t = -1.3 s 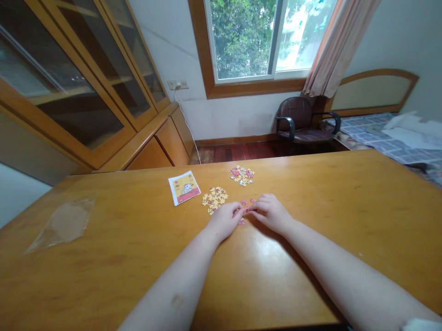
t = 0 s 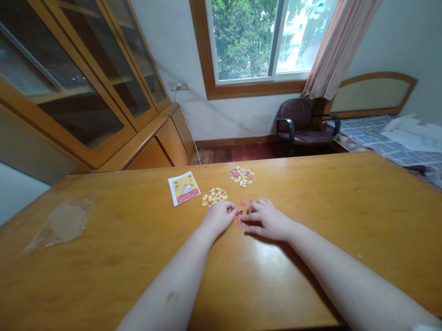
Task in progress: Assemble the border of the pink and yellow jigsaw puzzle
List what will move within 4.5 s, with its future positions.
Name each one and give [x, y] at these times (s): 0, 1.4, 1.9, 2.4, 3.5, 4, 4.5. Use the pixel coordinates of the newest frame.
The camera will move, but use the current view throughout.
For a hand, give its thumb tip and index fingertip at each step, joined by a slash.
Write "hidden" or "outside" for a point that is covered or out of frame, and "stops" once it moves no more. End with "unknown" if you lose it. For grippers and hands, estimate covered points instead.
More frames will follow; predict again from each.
left hand: [236, 211]/[236, 215] [236, 213]/[235, 216] [236, 213]/[235, 215] [242, 219]/[241, 213] [277, 258]/[269, 255] [266, 243]/[260, 221] [264, 240]/[260, 222]
right hand: [246, 234]/[241, 223] [246, 232]/[241, 223] [246, 233]/[241, 223] [258, 201]/[256, 200] [253, 205]/[248, 202] [261, 204]/[258, 205] [256, 206]/[252, 201]

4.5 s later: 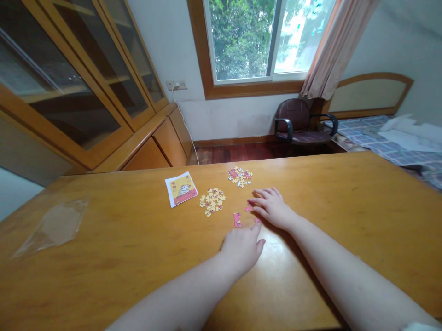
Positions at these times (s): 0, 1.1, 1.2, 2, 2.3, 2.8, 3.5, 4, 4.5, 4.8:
pink puzzle piece: [250, 202] [258, 211] [258, 211] [257, 213] stops
right hand: [254, 207]/[251, 202] [257, 212]/[260, 210] [256, 210]/[258, 208] [257, 215]/[259, 212] [256, 213]/[258, 214] [256, 213]/[254, 213] [255, 215]/[254, 216] [264, 198]/[262, 197] [263, 198]/[263, 199] [260, 202]/[258, 201]

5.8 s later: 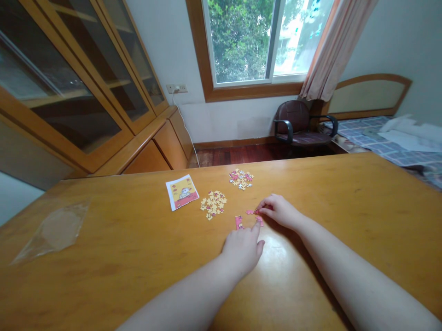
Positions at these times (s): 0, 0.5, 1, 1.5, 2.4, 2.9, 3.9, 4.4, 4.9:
pink puzzle piece: hidden hidden hidden hidden [270, 207] [269, 207] [269, 211] [268, 222] [250, 227]
left hand: [262, 242]/[258, 222] [262, 243]/[259, 222] [263, 242]/[258, 223] [262, 242]/[259, 223] [263, 243]/[260, 228] [263, 244]/[261, 224] [262, 244]/[260, 225] [251, 229]/[248, 228] [234, 214]/[234, 213]
right hand: [259, 210]/[258, 212] [258, 213]/[257, 215] [257, 215]/[257, 215] [260, 213]/[258, 216] [277, 200]/[274, 203] [271, 206]/[273, 207] [273, 212]/[269, 212] [279, 234]/[273, 233] [257, 232]/[253, 235]

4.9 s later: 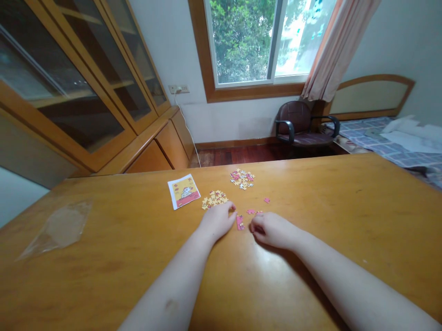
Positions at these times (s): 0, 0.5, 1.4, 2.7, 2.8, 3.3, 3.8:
pink puzzle piece: [251, 226] [252, 229] [246, 227] [245, 224] stops
left hand: [235, 213]/[234, 212] [240, 221]/[239, 212] [240, 226]/[239, 213] [237, 223]/[237, 215] [237, 223]/[236, 215] [236, 216]/[236, 213] [241, 223]/[236, 216]
right hand: [258, 232]/[254, 234] [255, 230]/[255, 230] [248, 227]/[250, 227] [273, 199]/[272, 201] [273, 199]/[272, 200] [268, 205]/[269, 205] [268, 208]/[267, 207]

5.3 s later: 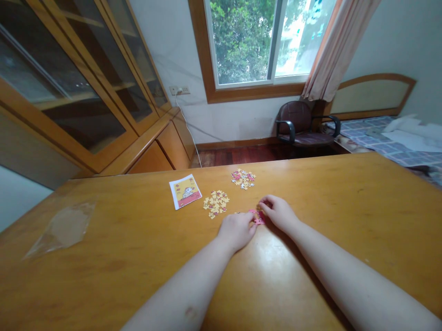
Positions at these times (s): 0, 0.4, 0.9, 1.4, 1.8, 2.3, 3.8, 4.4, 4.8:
pink puzzle piece: [259, 207] [259, 208] [259, 207] [258, 207] [257, 209] [254, 211] [251, 213] [253, 216] [255, 217]
left hand: [256, 224]/[255, 222] [256, 224]/[255, 223] [256, 225]/[255, 221] [255, 223]/[254, 222] [256, 223]/[255, 222] [246, 215]/[246, 212] [249, 219]/[252, 218] [250, 216]/[249, 216] [249, 219]/[247, 217]
right hand: [261, 204]/[260, 207] [261, 204]/[260, 207] [261, 205]/[260, 208] [261, 205]/[259, 208] [260, 206]/[259, 211] [257, 208]/[258, 210] [255, 216]/[251, 216] [255, 220]/[257, 215] [258, 219]/[258, 216]

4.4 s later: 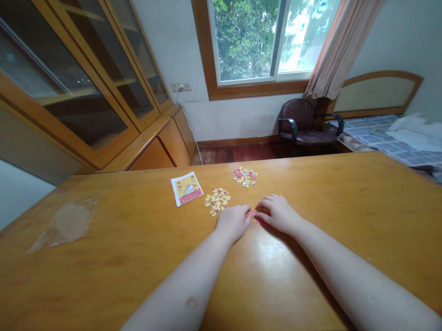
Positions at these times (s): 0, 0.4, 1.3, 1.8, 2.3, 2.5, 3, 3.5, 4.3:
left hand: [251, 214]/[250, 213] [250, 216]/[248, 215] [248, 219]/[247, 216] [251, 218]/[247, 216] [242, 218]/[241, 215] [241, 219]/[240, 213] [246, 223]/[242, 214] stops
right hand: [256, 217]/[258, 213] [259, 217]/[259, 214] [257, 216]/[256, 214] [255, 217]/[255, 215] [255, 218]/[255, 220] stops

